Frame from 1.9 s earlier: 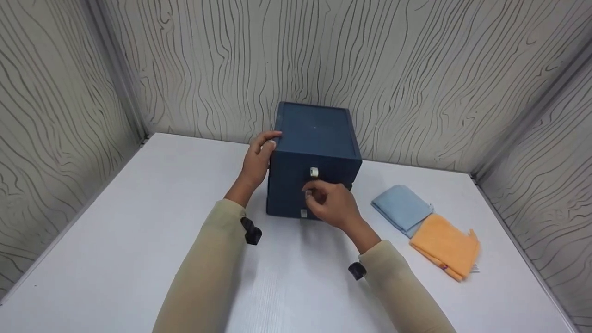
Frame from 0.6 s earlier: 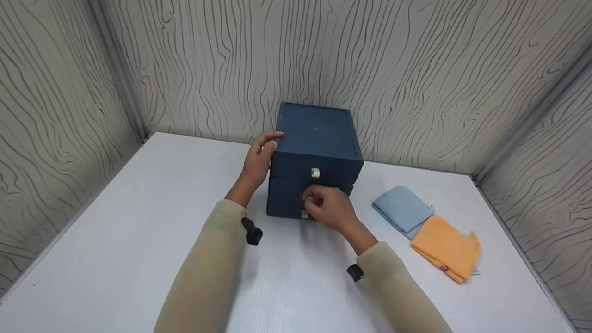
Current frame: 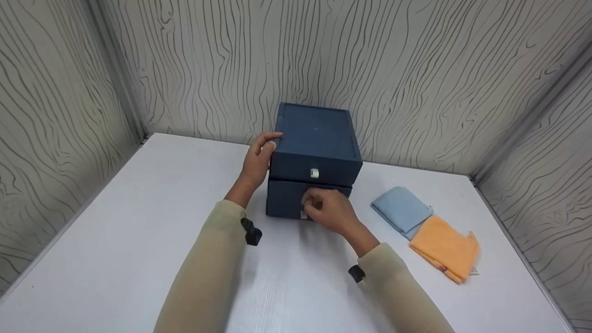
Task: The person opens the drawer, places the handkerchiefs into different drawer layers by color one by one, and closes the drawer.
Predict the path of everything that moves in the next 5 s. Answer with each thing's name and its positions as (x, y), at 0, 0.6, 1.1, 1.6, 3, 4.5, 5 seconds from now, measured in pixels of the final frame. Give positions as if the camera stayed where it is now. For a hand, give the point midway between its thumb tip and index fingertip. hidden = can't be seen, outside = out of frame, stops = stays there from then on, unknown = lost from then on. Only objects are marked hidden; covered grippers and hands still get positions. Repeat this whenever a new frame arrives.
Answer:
dark blue drawer with white pull tab: (298, 193) (300, 196) (302, 199) (305, 201) (309, 209) (310, 217) (311, 219)
right hand: (312, 212) (311, 220) (312, 225) (312, 230) (313, 246) (315, 261) (315, 271)

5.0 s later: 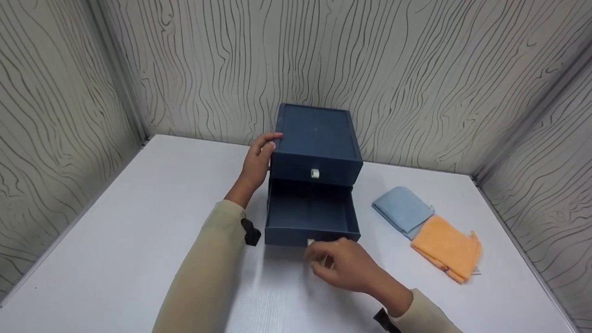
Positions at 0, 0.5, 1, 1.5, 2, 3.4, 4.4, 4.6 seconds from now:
right hand: (316, 271) (342, 276) (371, 237) (386, 220) (398, 217) (422, 233) (422, 253) (422, 254)

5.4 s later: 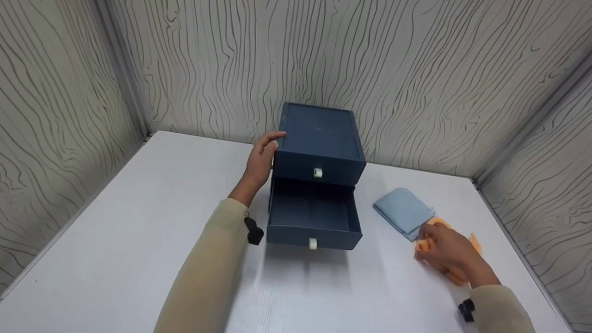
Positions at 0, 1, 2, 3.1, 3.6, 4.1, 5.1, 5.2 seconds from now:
orange handkerchief: (445, 250) (444, 252) (444, 252) (432, 223) (426, 216) (414, 208) (388, 194) (384, 193)
right hand: (424, 256) (427, 248) (438, 243) (450, 221) (448, 214) (439, 209) (418, 202) (414, 202)

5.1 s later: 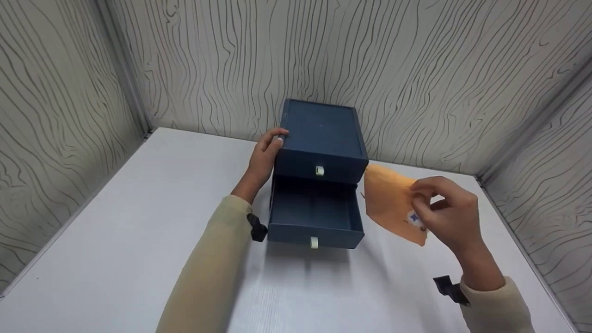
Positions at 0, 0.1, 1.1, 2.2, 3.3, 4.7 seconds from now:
orange handkerchief: (393, 203) (390, 204) (356, 203) (334, 209) (331, 219) (309, 196)
right hand: (421, 201) (417, 202) (368, 211) (333, 213) (308, 206) (306, 210)

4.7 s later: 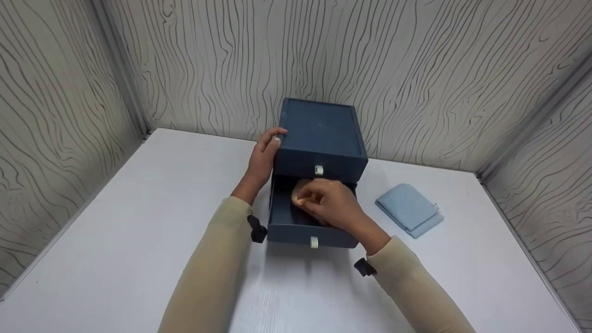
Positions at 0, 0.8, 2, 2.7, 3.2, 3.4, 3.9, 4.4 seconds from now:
right hand: (306, 210) (308, 216) (312, 223) (319, 250) (318, 260) (318, 262) (316, 258) (316, 256)

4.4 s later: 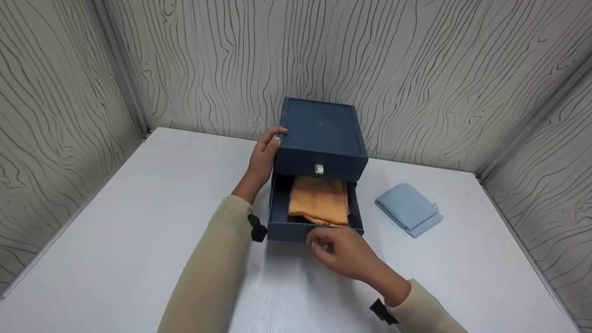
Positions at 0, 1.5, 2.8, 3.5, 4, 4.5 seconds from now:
dark blue drawer with white pull tab: (306, 225) (303, 210) (302, 196) (301, 192) stops
right hand: (316, 255) (318, 238) (318, 221) (317, 212) (318, 209) (317, 207)

